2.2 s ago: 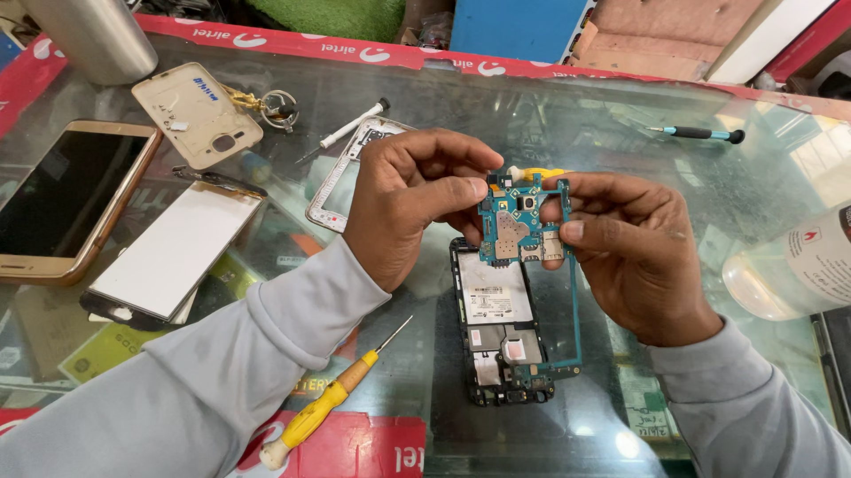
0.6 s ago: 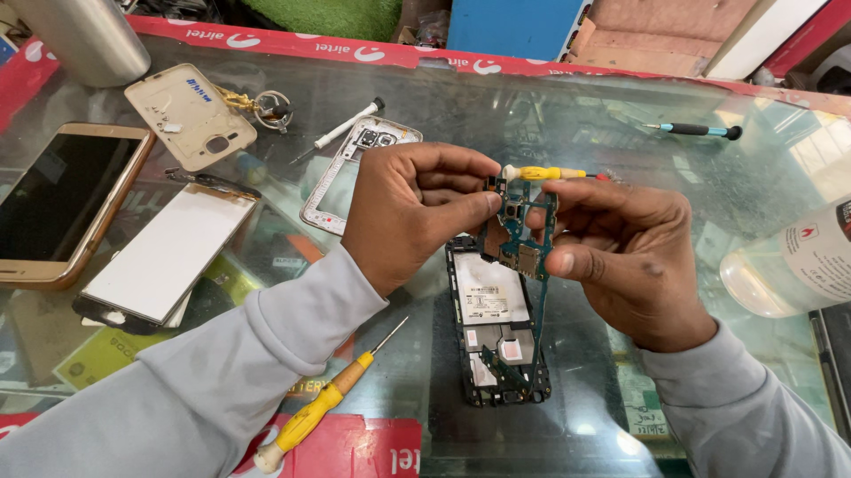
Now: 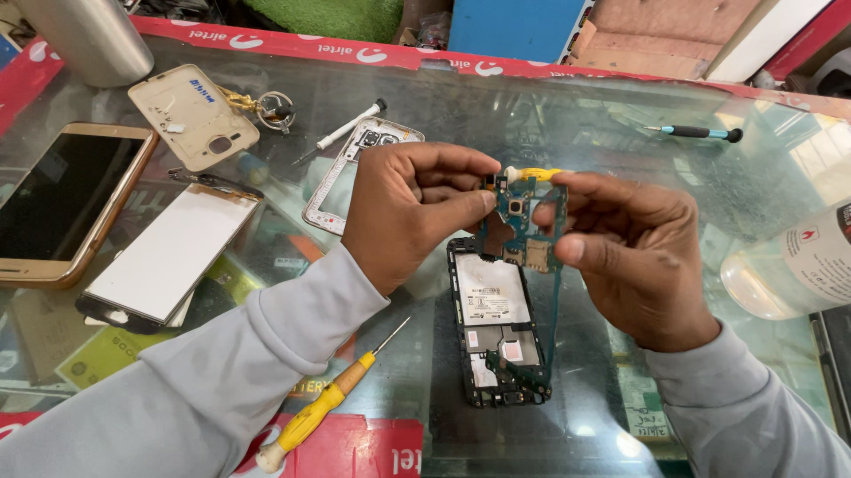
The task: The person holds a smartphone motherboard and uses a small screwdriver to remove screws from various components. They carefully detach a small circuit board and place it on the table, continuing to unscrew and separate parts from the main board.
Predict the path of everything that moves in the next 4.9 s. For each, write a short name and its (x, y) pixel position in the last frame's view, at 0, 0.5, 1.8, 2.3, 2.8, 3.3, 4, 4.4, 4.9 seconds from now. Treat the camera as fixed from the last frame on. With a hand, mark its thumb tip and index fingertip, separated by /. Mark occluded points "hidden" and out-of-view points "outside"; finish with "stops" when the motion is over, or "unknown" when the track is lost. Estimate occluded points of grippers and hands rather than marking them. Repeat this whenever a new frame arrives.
blue phone motherboard: (523, 234) (576, 225) (580, 222) (576, 222) (581, 221) (582, 219) (586, 217) (591, 215) (592, 206)
white phone midframe: (347, 177) (347, 177) (347, 177) (347, 177) (347, 177) (477, 183) (476, 179) (503, 194) (503, 194)
tiny black front camera with orange flex: (496, 183) (552, 189) (556, 196) (551, 178) (532, 193) (529, 195) (524, 197) hidden hidden
small square rear camera module: (516, 207) (576, 207) (578, 206) (577, 205) (584, 205) (586, 204) (590, 203) (595, 202) (595, 190)
left hand: (489, 199)/(494, 167) (547, 210)/(554, 175) (562, 203)/(560, 191) (559, 186)/(556, 180) (537, 197)/(533, 199) (505, 206)/(500, 209) (502, 203)/(494, 198) (570, 185)/(567, 195) (573, 188)/(574, 194)
right hand: (563, 251)/(558, 184) (611, 222)/(611, 192) (607, 217)/(607, 192) (609, 216)/(607, 191) (613, 215)/(610, 190) (617, 214)/(614, 191) (616, 212)/(612, 188) (620, 211)/(615, 187) (618, 212)/(609, 191)

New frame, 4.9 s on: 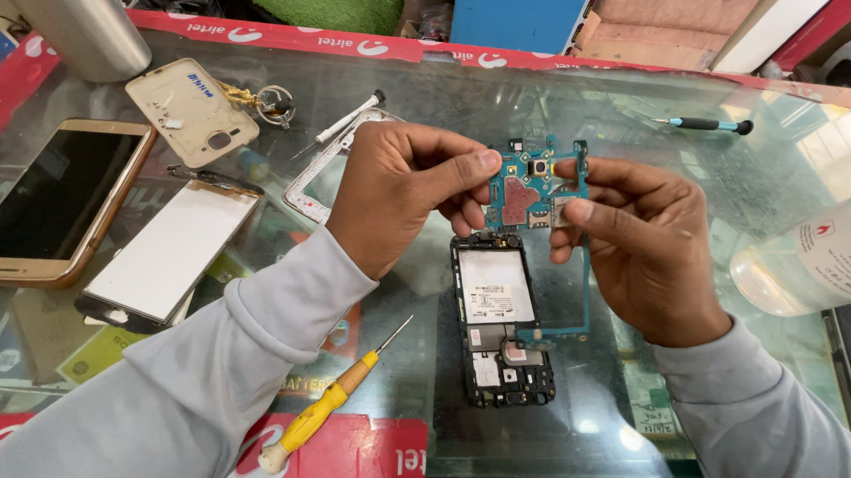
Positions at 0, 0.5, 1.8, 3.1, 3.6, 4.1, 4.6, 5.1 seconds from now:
blue phone motherboard: (535, 197) (525, 193) (519, 194) (520, 245) (501, 293) (439, 419) outside outside
small square rear camera module: (539, 167) (526, 166) (520, 170) (533, 211) (515, 255) (442, 374) outside outside
left hand: (492, 161)/(499, 174) (504, 191)/(513, 172) (488, 224)/(503, 191) (468, 441)/(481, 408) (439, 385)/(460, 342) (386, 437)/(428, 350) outside/(422, 408) unknown
right hand: (584, 207)/(568, 170) (574, 200)/(558, 168) (566, 201)/(559, 159) (574, 280)/(612, 211) (570, 343)/(600, 242) (536, 456)/(558, 339) outside/(549, 395) outside

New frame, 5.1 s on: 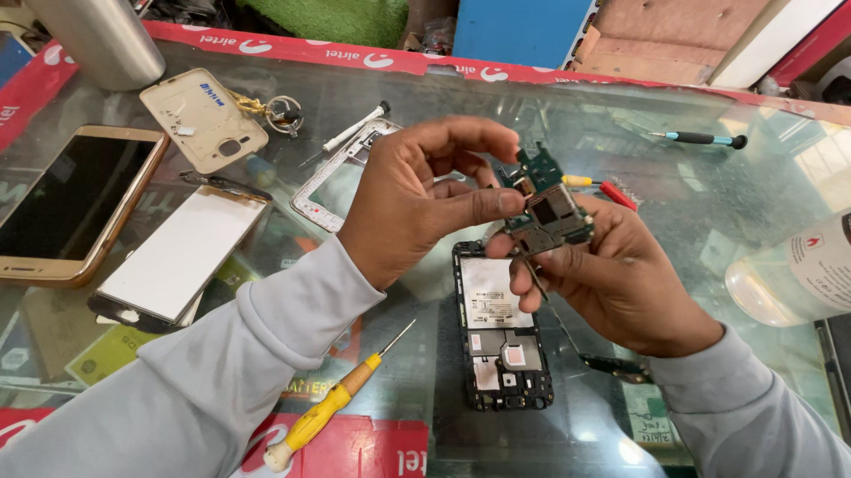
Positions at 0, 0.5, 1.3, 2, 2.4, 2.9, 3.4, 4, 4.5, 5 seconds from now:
blue phone motherboard: (545, 212) (545, 241) (537, 336) hidden outside (802, 47) (850, 31) hidden hidden hidden
white phone midframe: (343, 178) (343, 178) (343, 178) (343, 178) (343, 178) (343, 178) (343, 178) (193, 101) hidden hidden
small square rear camera module: (521, 187) (531, 214) (514, 297) hidden hidden outside (384, 70) (226, 82) hidden hidden
left hand: (509, 204)/(508, 153) (512, 225)/(518, 187) (509, 350)/(523, 271) unknown
right hand: (548, 252)/(516, 210) (634, 219)/(547, 222) (594, 301)/(548, 284) outside/(758, 89) (839, 113)/(729, 125) outside/(821, 26) unknown

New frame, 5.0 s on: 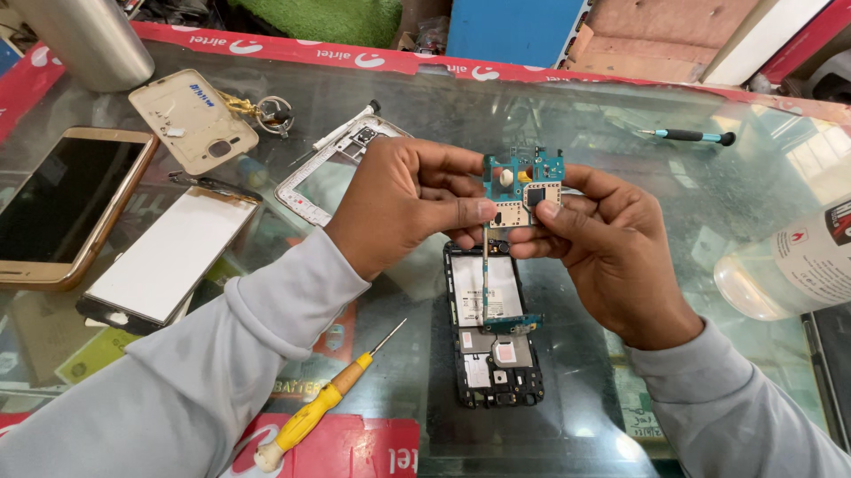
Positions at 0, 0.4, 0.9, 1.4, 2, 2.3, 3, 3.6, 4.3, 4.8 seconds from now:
blue phone motherboard: (521, 194) (519, 193) (501, 202) (491, 205) (481, 209) (478, 210) (478, 221) (479, 197) (462, 213) (471, 293)
black phone chassis with white label: (492, 323) (492, 323) (492, 323) (492, 323) (492, 323) (492, 323) (492, 323) (492, 323) (507, 316) (552, 279)
left hand: (489, 215)/(496, 183) (487, 201)/(497, 159) (473, 175)/(478, 174) (462, 174)/(469, 180) (452, 180)/(461, 183) (449, 180)/(458, 181) (481, 188)/(503, 169) (463, 200)/(471, 160) (445, 189)/(451, 180) (471, 278)/(460, 264)
right hand: (553, 209)/(534, 182) (544, 210)/(538, 150) (530, 207)/(516, 158) (523, 200)/(505, 163) (508, 204)/(494, 168) (508, 207)/(494, 170) (506, 231)/(485, 192) (523, 208)/(505, 196) (504, 395)/(517, 347) (556, 344)/(563, 300)

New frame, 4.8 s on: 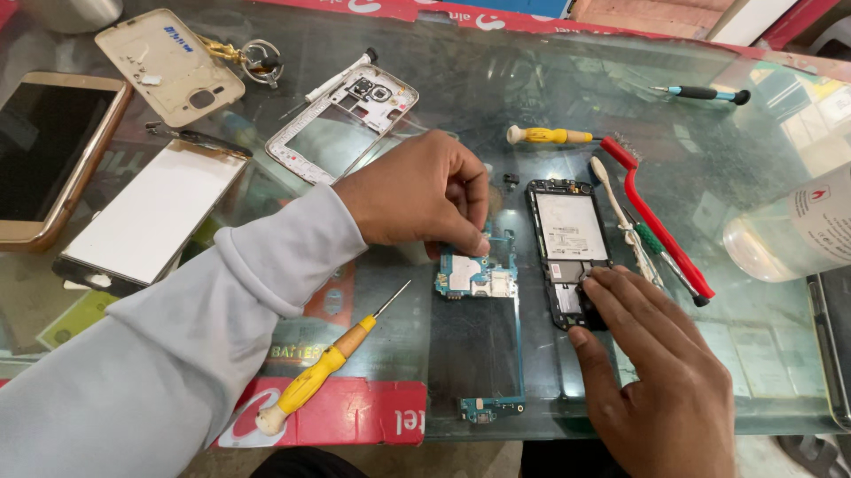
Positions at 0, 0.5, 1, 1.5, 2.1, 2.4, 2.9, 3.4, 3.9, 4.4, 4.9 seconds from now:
green-handled small screwdriver: (661, 251) (661, 251) (661, 251) (675, 256) (653, 285) (640, 303) (613, 339) (579, 329) (559, 316) (558, 311) (556, 309)
left hand: (481, 252)/(468, 235) (473, 260)/(452, 220) (455, 234)/(476, 219) (458, 271)/(485, 243) (453, 262)/(480, 235) (453, 258)/(481, 233) (457, 258)/(485, 238) (458, 263)/(485, 239) stops
right hand: (579, 330)/(589, 279) (693, 299)/(705, 278) (674, 281)/(688, 261) (669, 273)/(690, 256) (697, 242)/(711, 240) (725, 300)/(697, 278) (625, 335)/(619, 307) (578, 334)/(596, 323) (563, 328)/(579, 312) stops

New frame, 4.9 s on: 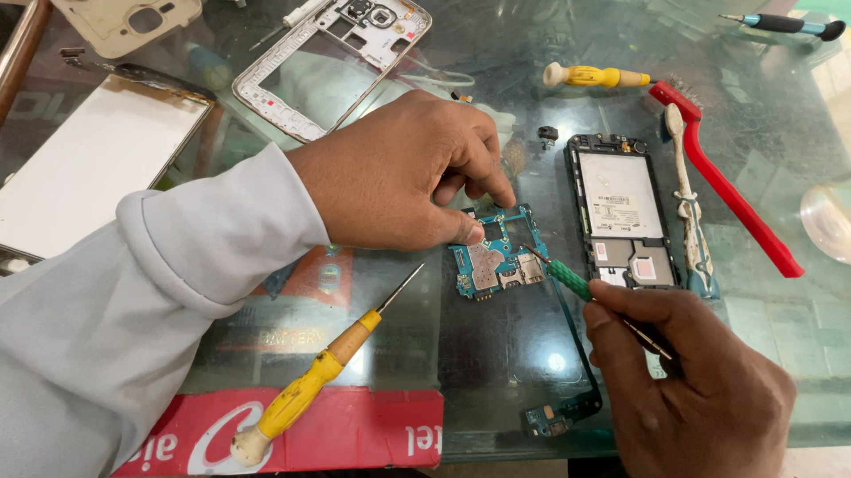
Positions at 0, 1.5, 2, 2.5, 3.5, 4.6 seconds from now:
green-handled small screwdriver: (590, 295) (590, 286) (588, 284) (588, 284) (586, 286) (583, 280)
left hand: (468, 240)/(502, 211) (466, 245)/(491, 212) (465, 246)/(490, 213) (459, 243)/(522, 210) (464, 250)/(516, 228) (466, 252)/(517, 230)

